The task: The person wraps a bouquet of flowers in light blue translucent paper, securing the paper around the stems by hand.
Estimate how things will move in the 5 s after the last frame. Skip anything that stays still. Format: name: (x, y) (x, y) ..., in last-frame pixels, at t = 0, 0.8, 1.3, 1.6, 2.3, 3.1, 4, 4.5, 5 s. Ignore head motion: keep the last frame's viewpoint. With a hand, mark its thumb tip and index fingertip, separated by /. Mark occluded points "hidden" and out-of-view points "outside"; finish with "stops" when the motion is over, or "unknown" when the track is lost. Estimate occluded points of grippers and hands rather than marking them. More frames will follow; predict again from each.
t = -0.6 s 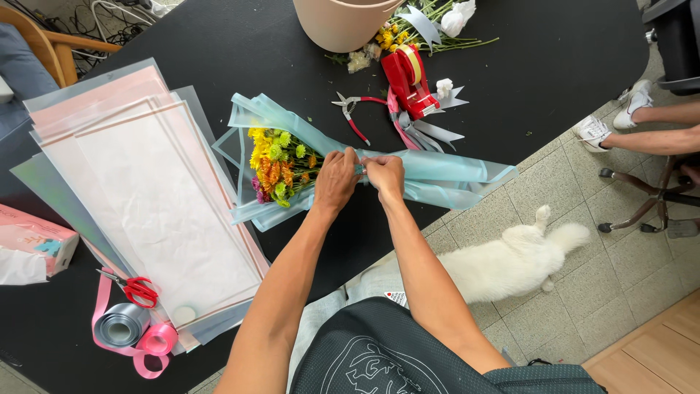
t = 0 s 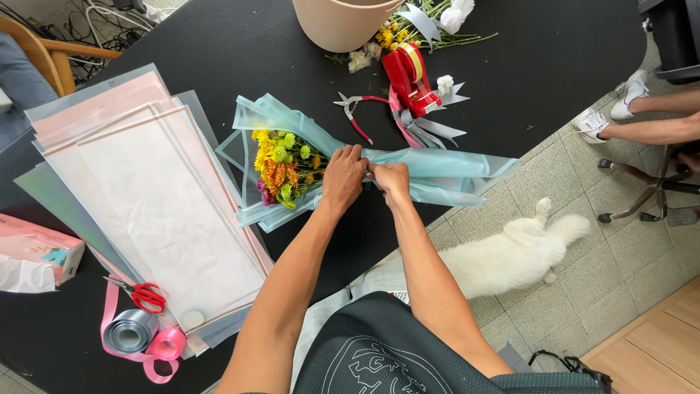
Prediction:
flower bouquet wrapped in light blue paper: (360, 173) (360, 168) (360, 169) (364, 169) (290, 188) (283, 204) stops
left hand: (364, 173)/(361, 168) (363, 171)/(359, 168) (356, 169)/(357, 169) (357, 168)/(360, 164) (292, 208)/(279, 198) (322, 288)/(292, 266) (317, 315)/(319, 305) (322, 319)/(325, 312) (315, 322)/(316, 315)
right hand: (367, 165)/(368, 170) (367, 184)/(370, 181) (369, 182)/(375, 193) (368, 182)/(374, 162) (297, 206)/(301, 190) (323, 265)/(328, 225) (380, 225)/(381, 215) (402, 213)/(403, 204) (392, 217)/(396, 205)

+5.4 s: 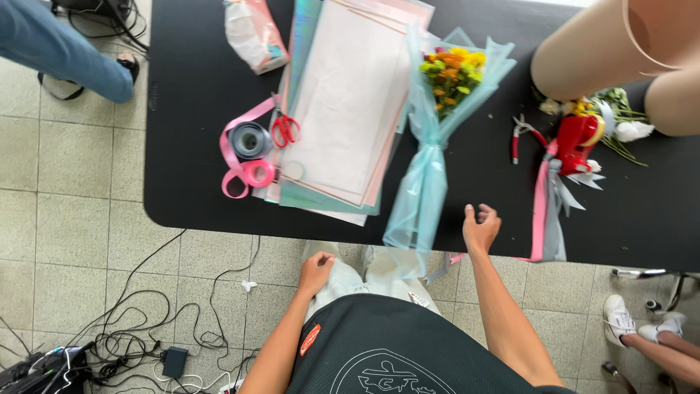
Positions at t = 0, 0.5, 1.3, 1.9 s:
left hand: (334, 258)/(336, 258) (261, 247)/(265, 243) (245, 162)/(250, 124) (273, 156)/(280, 144)
right hand: (468, 207)/(480, 206) (285, 166)/(281, 149) (296, 161)/(296, 158) (374, 125)/(373, 124)

